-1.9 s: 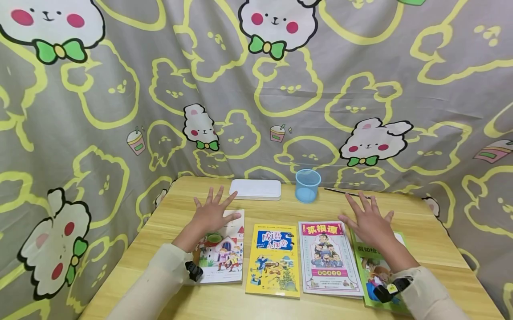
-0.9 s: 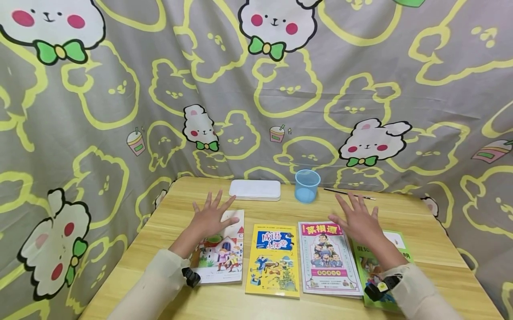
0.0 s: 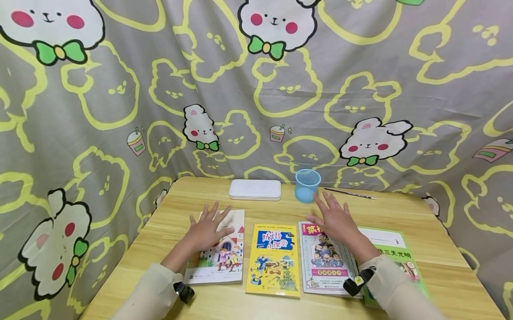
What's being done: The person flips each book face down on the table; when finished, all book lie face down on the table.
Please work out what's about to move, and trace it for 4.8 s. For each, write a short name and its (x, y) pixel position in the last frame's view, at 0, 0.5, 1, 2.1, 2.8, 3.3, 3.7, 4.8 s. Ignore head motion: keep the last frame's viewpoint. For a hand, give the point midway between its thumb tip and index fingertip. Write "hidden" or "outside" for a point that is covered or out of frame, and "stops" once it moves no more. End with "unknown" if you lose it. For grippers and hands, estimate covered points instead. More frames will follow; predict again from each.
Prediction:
left hand: (231, 218) (222, 229) (213, 238) (195, 262) (194, 266) (193, 265) (193, 264) (190, 252)
right hand: (312, 206) (293, 209) (274, 214) (244, 214) (240, 217) stops

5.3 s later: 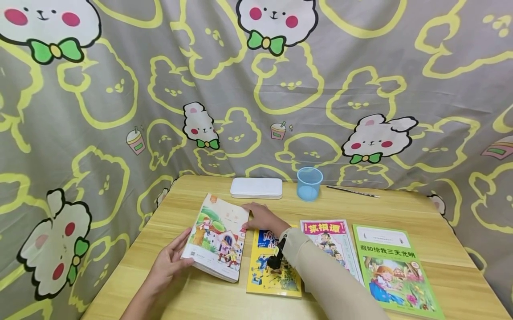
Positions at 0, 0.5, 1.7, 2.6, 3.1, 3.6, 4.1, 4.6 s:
white illustrated textbook: (217, 235) (218, 235) (215, 237) (204, 239) (213, 235) (219, 235) stops
left hand: (190, 246) (194, 246) (202, 244) (199, 245) (210, 247) (218, 248) (224, 252) (229, 257)
right hand: (240, 217) (225, 213) (216, 191) (215, 194) (223, 194) (229, 196) (236, 200) (240, 208)

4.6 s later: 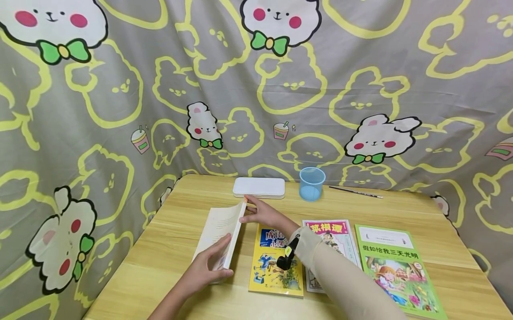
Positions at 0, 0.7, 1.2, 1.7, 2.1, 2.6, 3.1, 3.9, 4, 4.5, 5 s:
left hand: (231, 256) (234, 260) (235, 264) (238, 266) (240, 267) unknown
right hand: (242, 207) (244, 214) (245, 217) (247, 218) (248, 220) (249, 219) (259, 219) (279, 224) (281, 225) (291, 228) (291, 231)

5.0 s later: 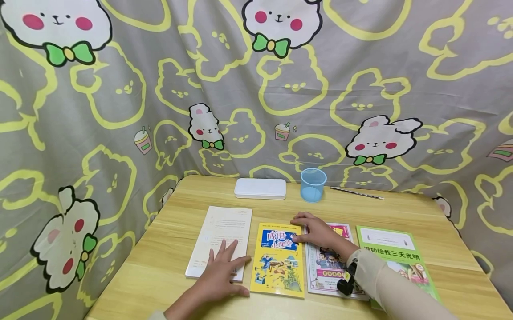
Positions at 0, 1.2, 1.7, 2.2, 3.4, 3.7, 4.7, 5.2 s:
yellow book with blue title: (278, 257) (278, 257) (279, 255) (281, 255) (280, 252) (279, 250) (267, 245) (261, 243)
left hand: (251, 277) (256, 278) (256, 273) (257, 265) (260, 261) (262, 260) (261, 255) (258, 253)
right hand: (292, 232) (292, 233) (293, 233) (292, 233) (288, 230) (281, 227) (266, 209) (262, 205)

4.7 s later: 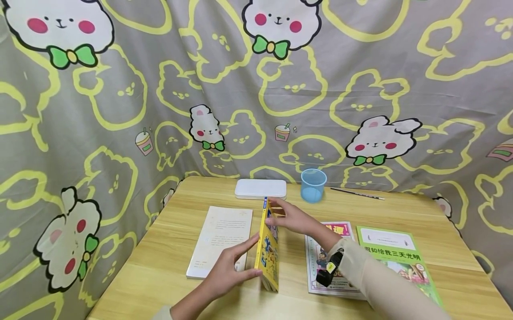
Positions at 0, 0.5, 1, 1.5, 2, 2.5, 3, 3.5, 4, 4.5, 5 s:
left hand: (261, 255) (258, 253) (261, 255) (270, 254) (282, 255) (289, 258) (297, 262) (301, 262) (303, 267) (298, 270) (297, 270)
right hand: (267, 209) (262, 205) (263, 207) (270, 208) (281, 210) (288, 214) (294, 221) (296, 224) (298, 228) stops

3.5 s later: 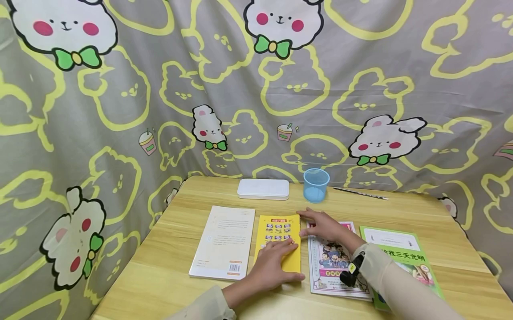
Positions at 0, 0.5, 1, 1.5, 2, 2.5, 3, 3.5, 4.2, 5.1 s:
right hand: (299, 223) (300, 228) (300, 229) (300, 229) (305, 227) (320, 227) (336, 227) (345, 231) stops

